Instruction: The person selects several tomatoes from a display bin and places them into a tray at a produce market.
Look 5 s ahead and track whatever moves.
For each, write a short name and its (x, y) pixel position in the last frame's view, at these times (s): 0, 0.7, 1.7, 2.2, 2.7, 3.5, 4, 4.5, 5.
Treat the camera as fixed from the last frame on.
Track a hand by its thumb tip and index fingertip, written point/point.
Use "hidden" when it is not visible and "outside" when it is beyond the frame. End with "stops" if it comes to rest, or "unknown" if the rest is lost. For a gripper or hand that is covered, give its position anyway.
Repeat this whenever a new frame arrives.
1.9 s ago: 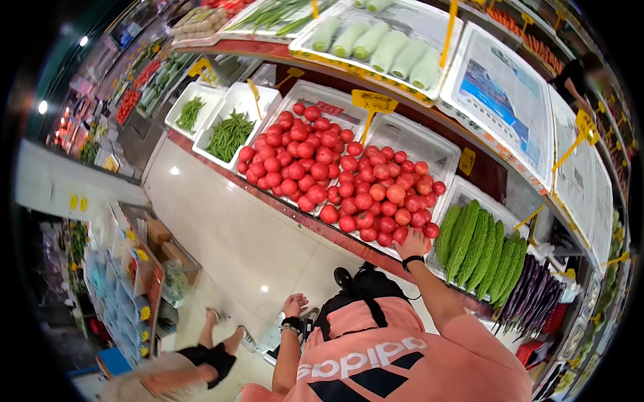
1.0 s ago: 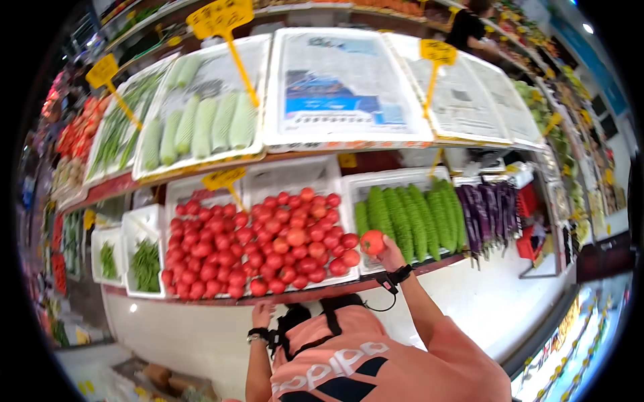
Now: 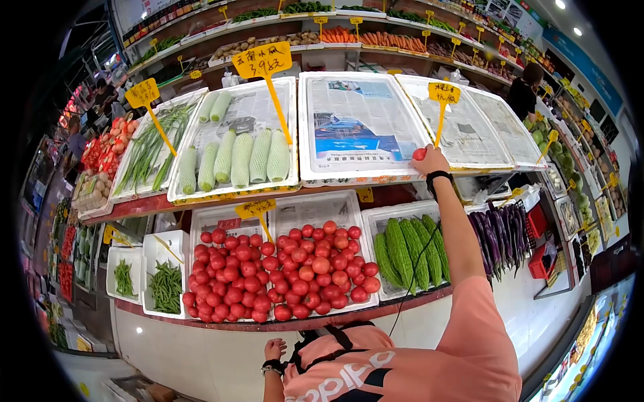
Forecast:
pale red tomato: (371, 285) (371, 285) (371, 282) (381, 271) (416, 165) (402, 155) stops
left hand: (278, 339)/(280, 339) (281, 337)/(283, 337) (277, 350)/(279, 349) (274, 339)/(277, 338) (278, 337)/(280, 336) (276, 343)/(278, 342) (277, 341)/(280, 341) (276, 351)/(279, 350) (267, 360)/(270, 357)
right hand: (412, 162)/(427, 152) (384, 265)/(392, 253) (364, 288)/(381, 278) (378, 276)/(387, 266) (411, 177)/(423, 153) (400, 167)/(406, 148) (346, 258)/(348, 248) (320, 278)/(319, 262) (317, 274)/(321, 254)

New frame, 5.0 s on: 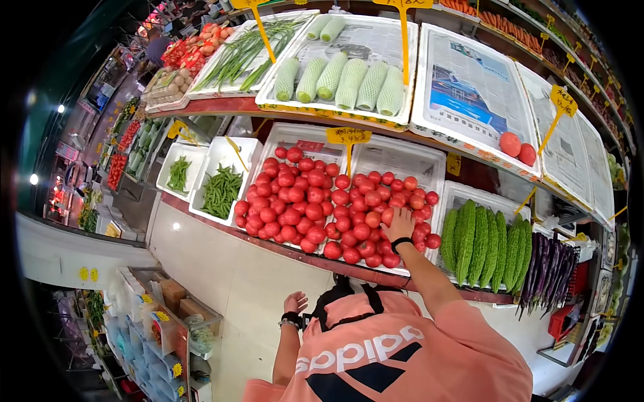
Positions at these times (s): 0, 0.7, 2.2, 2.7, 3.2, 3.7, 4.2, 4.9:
orange-red tomato: (388, 216) (390, 216) (522, 132) stops
left hand: (296, 293)/(300, 291) (298, 287)/(303, 286) (348, 234)/(344, 231) (380, 203)/(364, 193) (379, 200)/(364, 194) (377, 203)/(364, 193) (364, 241)/(361, 235) (308, 282)/(305, 276)
right hand: (384, 225)/(396, 207) (385, 220)/(394, 209) (520, 132)/(531, 118) (533, 293)/(538, 287) (491, 376)/(489, 377) (463, 382)/(460, 384) (448, 325)/(449, 326) (403, 228)/(417, 216)

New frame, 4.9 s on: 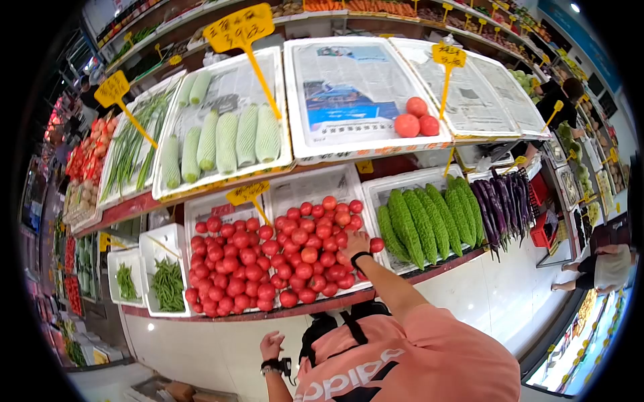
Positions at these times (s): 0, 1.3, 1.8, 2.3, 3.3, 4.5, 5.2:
red tomato: hidden hidden (342, 241) (450, 200) (404, 85) (408, 93) (408, 93)
left hand: (282, 337)/(277, 333) (292, 322)/(295, 322) (293, 322)/(296, 321) (293, 319)/(296, 318) (292, 334)/(296, 331) (292, 313)/(290, 312) (310, 277)/(296, 265)
right hand: (341, 249)/(348, 232) (339, 248)/(349, 232) (338, 250)/(348, 232) (442, 202)/(458, 195) (405, 93)/(410, 80) (424, 227)/(422, 221) (442, 310)/(443, 305)

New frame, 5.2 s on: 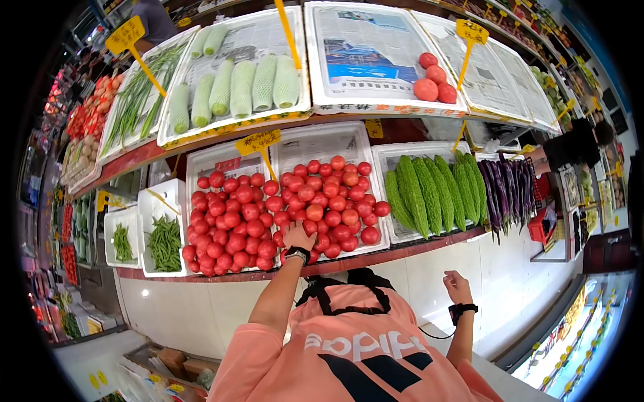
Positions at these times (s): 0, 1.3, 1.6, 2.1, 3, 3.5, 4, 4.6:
red tomato: hidden (319, 257) (325, 248) (415, 110) (405, 89) stops
left hand: (315, 234)/(301, 221) (307, 251)/(319, 255) (319, 253)/(320, 251) (313, 261)/(315, 255) (299, 272)/(302, 266) (306, 255)/(307, 250) outside unknown
right hand: (445, 279)/(446, 275) (324, 270)/(313, 246) (331, 262)/(322, 232) (407, 117)/(425, 94) (413, 101)/(423, 81) (447, 227)/(450, 217) (552, 380)/(583, 351) (516, 399)/(530, 376)

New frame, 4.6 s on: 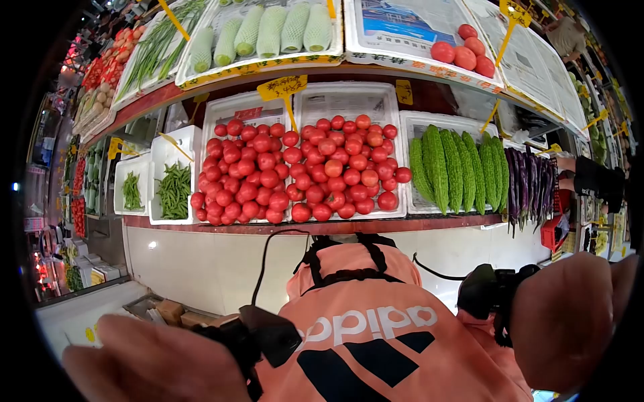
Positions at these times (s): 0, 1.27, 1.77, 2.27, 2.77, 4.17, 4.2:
smartphone: hidden (424, 206) (428, 264) hidden hidden hidden hidden
right hand: (555, 401)/(571, 373) (437, 212)/(428, 204) (429, 266)/(428, 269) (412, 268)/(412, 264) (423, 286)/(417, 279) (296, 276)/(306, 276) (290, 281)/(300, 282)

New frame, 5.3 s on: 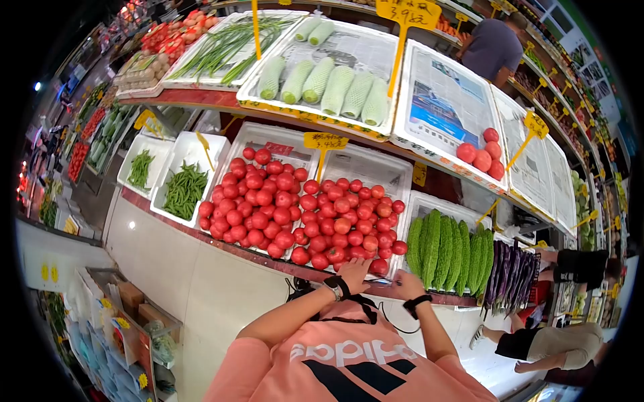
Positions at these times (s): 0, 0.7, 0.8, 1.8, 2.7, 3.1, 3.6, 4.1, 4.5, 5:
red tomato with green stem: (335, 255) (335, 255) (335, 255) (335, 255) (335, 255) (331, 254) (331, 252) (373, 257) (404, 257) (402, 284)
left hand: (367, 287)/(369, 264) (404, 336)/(399, 339) (396, 334)/(395, 335) (385, 297)/(378, 292) (297, 277)/(295, 275) (292, 282)/(291, 281) (295, 288)/(293, 287) (359, 272)/(352, 251) (371, 275)/(380, 249) (337, 306)/(389, 276)
right hand: (394, 284)/(397, 281) (383, 333)/(384, 330) (389, 335)/(389, 333) (398, 324)/(392, 319) (392, 299)/(388, 296) (334, 265)/(344, 246) (330, 263)/(341, 246) (364, 274)/(371, 245) (379, 283)/(398, 247) (370, 316)/(395, 271)

